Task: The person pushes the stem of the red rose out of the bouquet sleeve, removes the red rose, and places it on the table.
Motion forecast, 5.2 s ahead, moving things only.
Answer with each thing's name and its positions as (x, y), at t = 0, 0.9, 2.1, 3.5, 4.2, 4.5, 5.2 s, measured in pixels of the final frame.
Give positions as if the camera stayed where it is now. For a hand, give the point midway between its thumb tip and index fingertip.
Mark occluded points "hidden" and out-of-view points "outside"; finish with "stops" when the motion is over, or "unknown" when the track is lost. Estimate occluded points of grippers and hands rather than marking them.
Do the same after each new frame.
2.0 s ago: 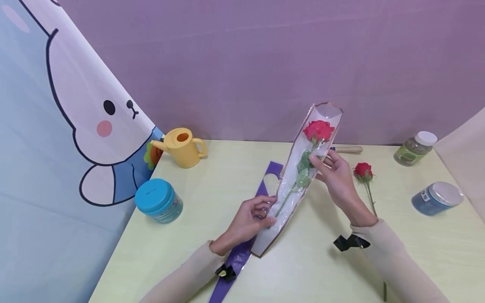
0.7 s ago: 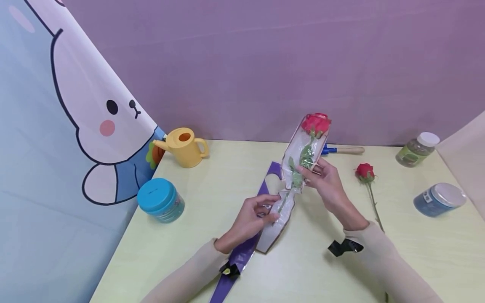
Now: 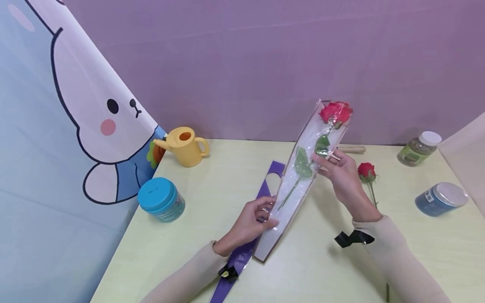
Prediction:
red rose with leafy stem: (314, 153) (308, 161) (305, 169) (291, 162) (304, 156) (316, 150) (308, 155)
white translucent bouquet sleeve: (296, 180) (290, 185) (292, 192) (281, 200) (286, 196) (288, 193) (290, 204)
left hand: (277, 213) (279, 202) (280, 203) (278, 204) (278, 206) (277, 205) (280, 193)
right hand: (314, 150) (306, 158) (318, 154) (292, 168) (301, 161) (310, 153) (307, 158)

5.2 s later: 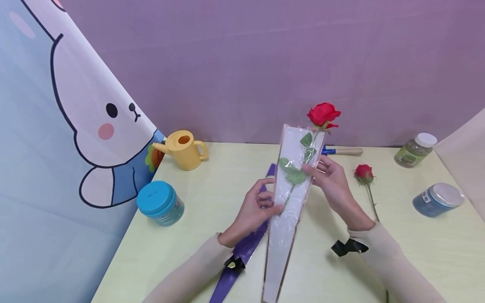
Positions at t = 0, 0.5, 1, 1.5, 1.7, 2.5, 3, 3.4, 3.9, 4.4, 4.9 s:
red rose with leafy stem: (306, 157) (305, 160) (309, 163) (311, 165) (311, 166) (302, 164) (310, 159) (318, 155) (318, 155) (314, 159) (312, 161)
white translucent bouquet sleeve: (289, 206) (287, 208) (288, 208) (289, 210) (288, 211) (284, 221) (290, 216) (291, 213) (287, 213) (285, 216) (284, 219)
left hand: (279, 195) (278, 195) (279, 199) (281, 202) (282, 205) (283, 206) (285, 209) (285, 213) (282, 194) stops
right hand: (305, 160) (307, 159) (316, 152) (315, 154) (312, 156) (299, 170) (306, 160) (313, 155) (313, 154) (309, 158) (313, 157)

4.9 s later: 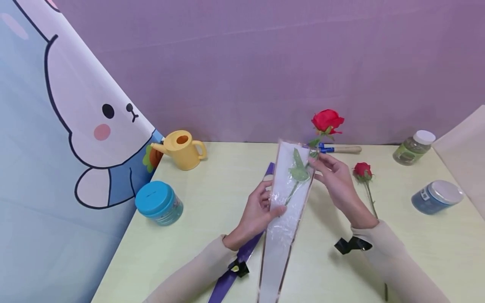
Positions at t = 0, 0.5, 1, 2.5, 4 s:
red rose with leafy stem: (310, 160) (315, 164) (317, 164) hidden (339, 201)
white translucent bouquet sleeve: (283, 219) (285, 220) (287, 221) (251, 222) (216, 211)
left hand: (281, 196) (284, 202) (286, 207) (255, 206) (222, 188)
right hand: (311, 157) (321, 147) (320, 146) unknown

